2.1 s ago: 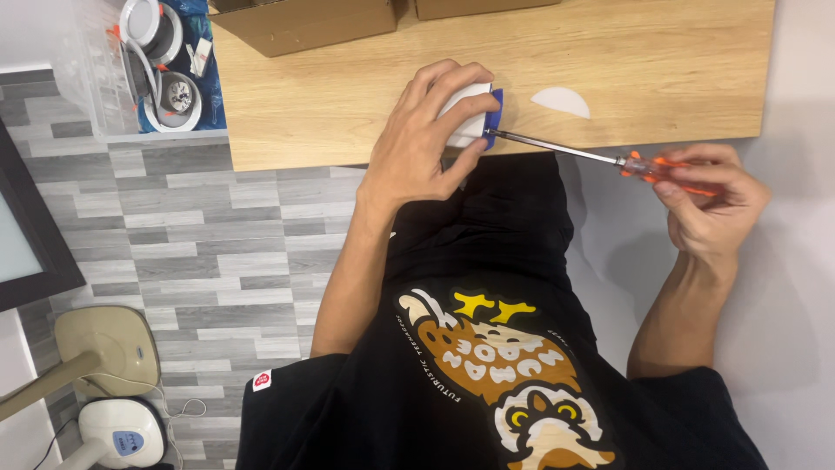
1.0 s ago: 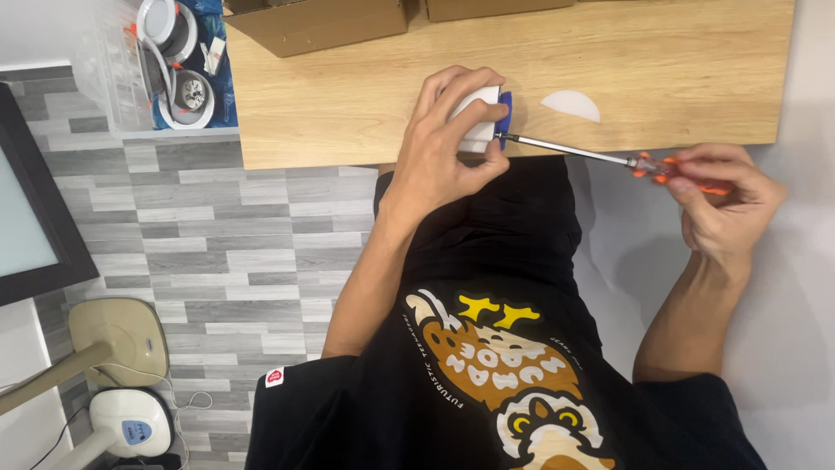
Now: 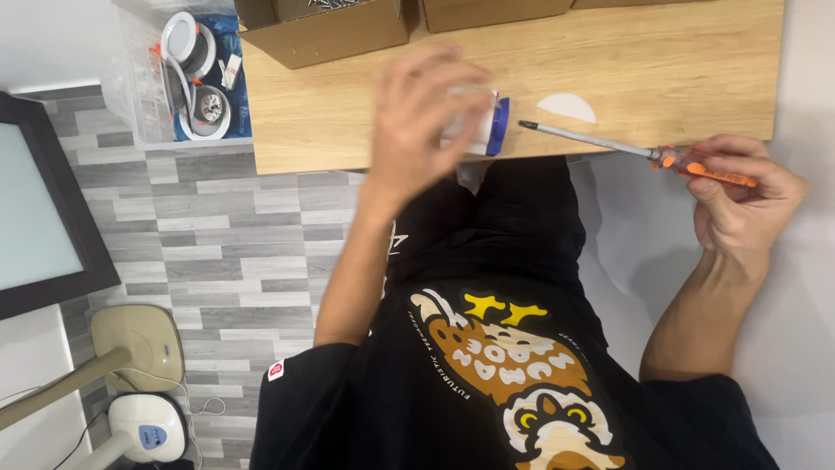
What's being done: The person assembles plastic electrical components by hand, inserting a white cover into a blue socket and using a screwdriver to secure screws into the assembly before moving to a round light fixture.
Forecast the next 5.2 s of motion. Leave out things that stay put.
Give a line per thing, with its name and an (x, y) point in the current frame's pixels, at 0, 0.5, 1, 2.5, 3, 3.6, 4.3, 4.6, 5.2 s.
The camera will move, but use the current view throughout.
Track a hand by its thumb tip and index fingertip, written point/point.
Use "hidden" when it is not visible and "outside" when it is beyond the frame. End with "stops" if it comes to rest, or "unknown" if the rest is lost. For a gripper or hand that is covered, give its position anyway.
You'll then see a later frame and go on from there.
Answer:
orange-handled screwdriver: (645, 153) (662, 144) (652, 165) (608, 170) (610, 173) (606, 171) (609, 168) (609, 162) (608, 153)
blue socket with black core: (498, 127) (498, 127) (492, 128) (494, 131) (498, 132) (499, 129) (499, 127) (500, 125) (499, 106)
left hand: (487, 110)/(487, 101) (438, 61)/(428, 55) (504, 158)/(488, 106) (496, 156)/(500, 138) (496, 156)/(501, 136) (498, 155)/(503, 135) (499, 150)/(504, 132) (497, 148)/(506, 132) (492, 130)/(503, 113)
right hand: (692, 185)/(706, 165) (730, 170)/(744, 157) (744, 177)/(747, 167) (658, 194)/(674, 169) (679, 164)/(666, 158) (680, 165)/(662, 160) (666, 156)/(663, 156) (652, 182)/(673, 151) (678, 154)/(673, 136)

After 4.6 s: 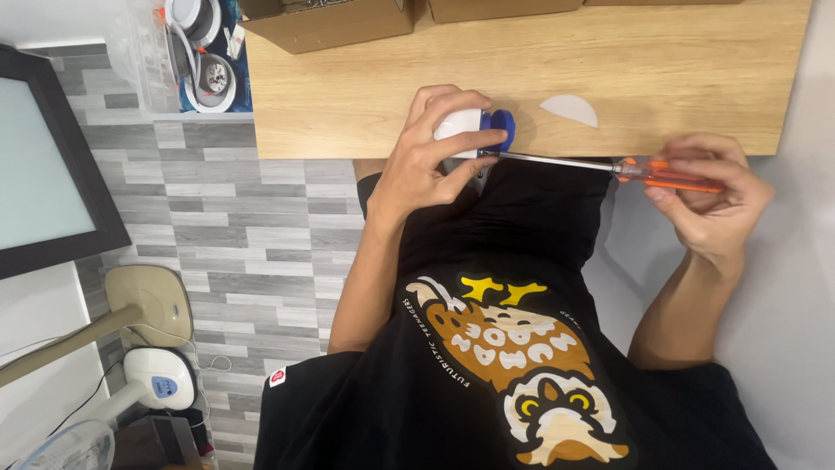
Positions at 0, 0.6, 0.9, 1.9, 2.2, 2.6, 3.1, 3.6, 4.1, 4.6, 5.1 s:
orange-handled screwdriver: (609, 168) (609, 159) (613, 163) (615, 158) (620, 162) (619, 158) (633, 162) (652, 153) (687, 129) (673, 143) (644, 150)
white plastic socket housing: (458, 133) (460, 119) (458, 119) (457, 107) (459, 107) (459, 108) (458, 108) (456, 102) (456, 102) (457, 113) (464, 99)
blue socket with black core: (498, 132) (498, 113) (497, 111) (498, 104) (499, 103) (498, 103) (498, 103) (490, 100) (490, 100) (489, 105) (494, 93)
small silver screw: (484, 153) (483, 146) (485, 153) (484, 160) (483, 161) (483, 157) (490, 143) (487, 115) outside hidden hidden
left hand: (495, 153)/(504, 138) (491, 135)/(502, 120) (483, 133)/(502, 118) (476, 131)/(505, 110) (478, 130)/(503, 111) (479, 129)/(504, 110) (489, 125)/(503, 110) (485, 117)/(483, 111) outside/(352, 15) (496, 146)/(472, 83) (496, 121)/(482, 104)
right hand: (650, 193)/(674, 163) (678, 167)/(676, 148) (667, 164)/(677, 152) (679, 169)/(684, 140) (673, 164)/(690, 146) (690, 151)/(675, 137) (681, 181)/(703, 169) (709, 176)/(731, 169) (745, 167)/(769, 159) (771, 157)/(772, 145) (739, 151)/(745, 143)

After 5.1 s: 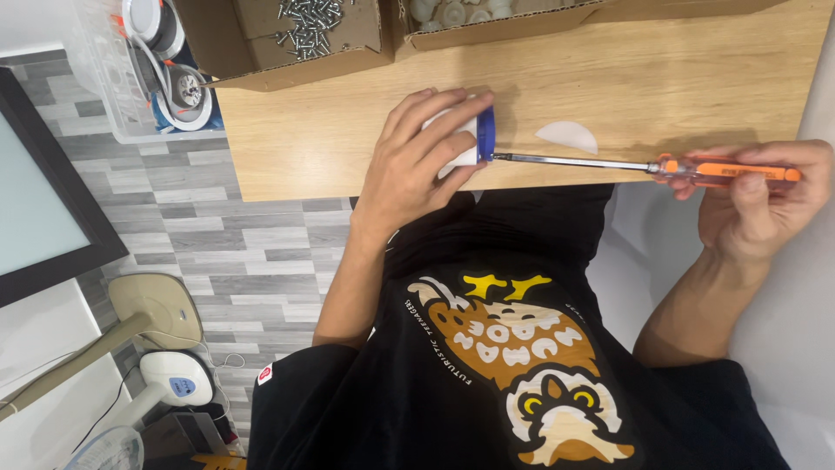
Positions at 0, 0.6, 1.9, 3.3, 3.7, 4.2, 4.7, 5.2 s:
orange-handled screwdriver: (647, 167) (634, 165) (621, 173) (626, 172) (623, 168) (628, 170) (623, 172) (628, 164)
left hand: (489, 161)/(473, 143) (482, 155)/(486, 138) (470, 153)/(491, 136) (487, 162)/(493, 139) (479, 156)/(491, 141) (479, 161)/(491, 142) (476, 162)/(488, 149) (473, 162)/(485, 150)
right hand: (749, 174)/(755, 161) (720, 174)/(725, 153) (673, 186)/(691, 171) (678, 180)/(701, 159) (682, 190)/(700, 151) (685, 181)/(716, 161) (700, 163)/(694, 146) (670, 181)/(710, 159)

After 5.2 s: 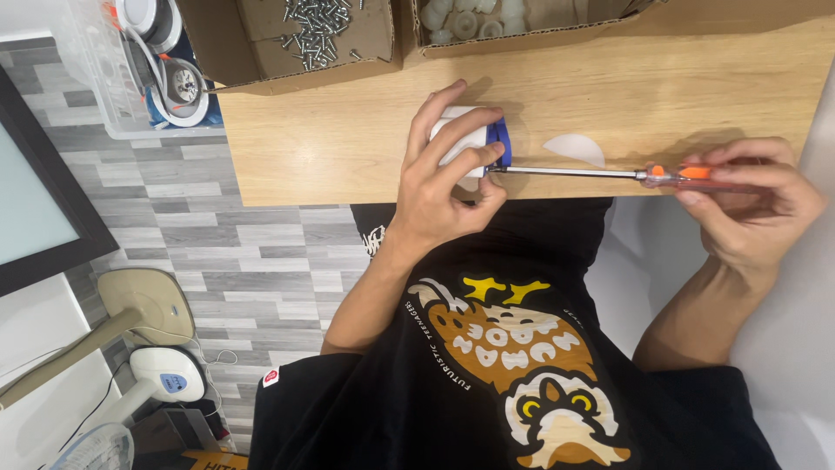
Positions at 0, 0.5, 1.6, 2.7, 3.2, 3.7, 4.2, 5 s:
orange-handled screwdriver: (634, 174) (633, 178) (632, 174) (634, 178) (636, 177) (632, 184) (650, 193) (701, 146)
white plastic socket housing: (461, 146) (461, 147) (460, 146) (461, 145) (461, 145) (458, 144) (463, 143) (477, 149)
blue socket with black core: (498, 141) (499, 141) (498, 141) (499, 142) (498, 143) (496, 143) (499, 145) (514, 150)
small silver screw: (492, 170) (492, 170) (489, 171) (487, 170) (487, 169) (484, 166) (494, 167) (349, 39)
left hand: (482, 170)/(495, 159) (480, 172)/(496, 158) (479, 175)/(495, 160) (483, 171)/(495, 162) (484, 172)/(494, 162) (484, 172)/(493, 162) (495, 170)/(498, 157) (352, 49)/(341, 57)
right hand: (676, 192)/(717, 172) (680, 184)/(709, 163) (681, 198)/(712, 170) (683, 195)/(722, 165) (687, 192)/(724, 169) (686, 197)/(702, 186) (703, 214)/(728, 216) (732, 167)/(757, 169)

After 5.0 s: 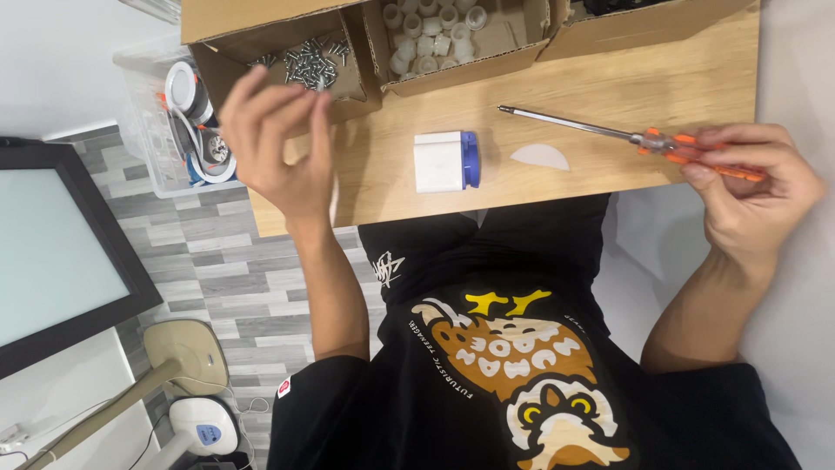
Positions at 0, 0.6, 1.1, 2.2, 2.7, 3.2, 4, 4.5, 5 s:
orange-handled screwdriver: (634, 137) (597, 119) (590, 116) (576, 126) (576, 126) (576, 126) (583, 121) (570, 65) outside
blue socket with black core: (470, 159) (470, 163) (436, 154) (471, 249) (249, 238) (46, 288) (286, 54) outside outside
thin black gasket: hidden hidden hidden (492, 241) (746, 30) hidden hidden hidden hidden
left hand: (325, 93)/(315, 99) (486, 190)/(488, 139) (469, 187)/(447, 132) (493, 286)/(485, 236) (275, 302)/(208, 239) outside unknown
right hand: (685, 157)/(709, 156) (634, 139)/(658, 125) (627, 136)/(648, 125) (498, 220)/(496, 223) (805, 51)/(783, 71) (575, 132)/(571, 131) (613, 109)/(612, 107) unknown

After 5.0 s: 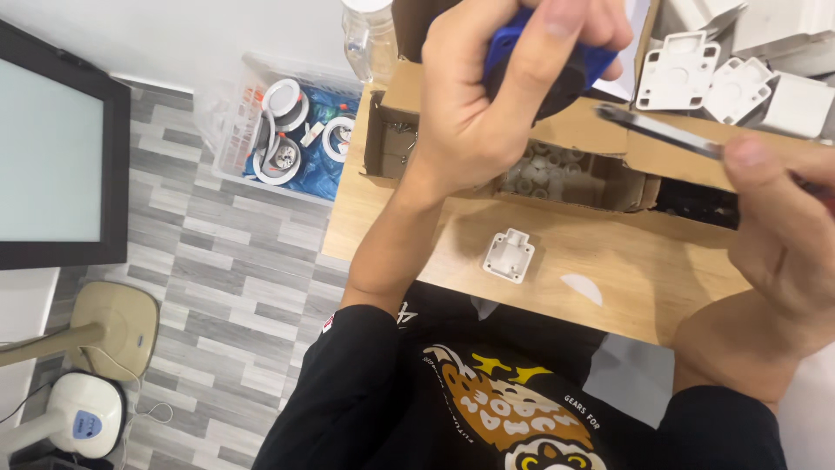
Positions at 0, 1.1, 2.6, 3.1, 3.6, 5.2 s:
orange-handled screwdriver: (731, 154) (669, 155) (669, 157) (701, 155) (676, 145) outside
blue socket with black core: (548, 65) (567, 68) (582, 80) (524, 49) (564, 60) (588, 30)
left hand: (568, 6)/(595, 48) outside/(595, 54) (580, 16)/(604, 57) outside/(530, 11) outside/(583, 34) outside
right hand: (752, 157)/(746, 134) (706, 140)/(650, 130) (700, 153)/(646, 133) (704, 128)/(669, 131) (720, 128)/(638, 128) (828, 65)/outside

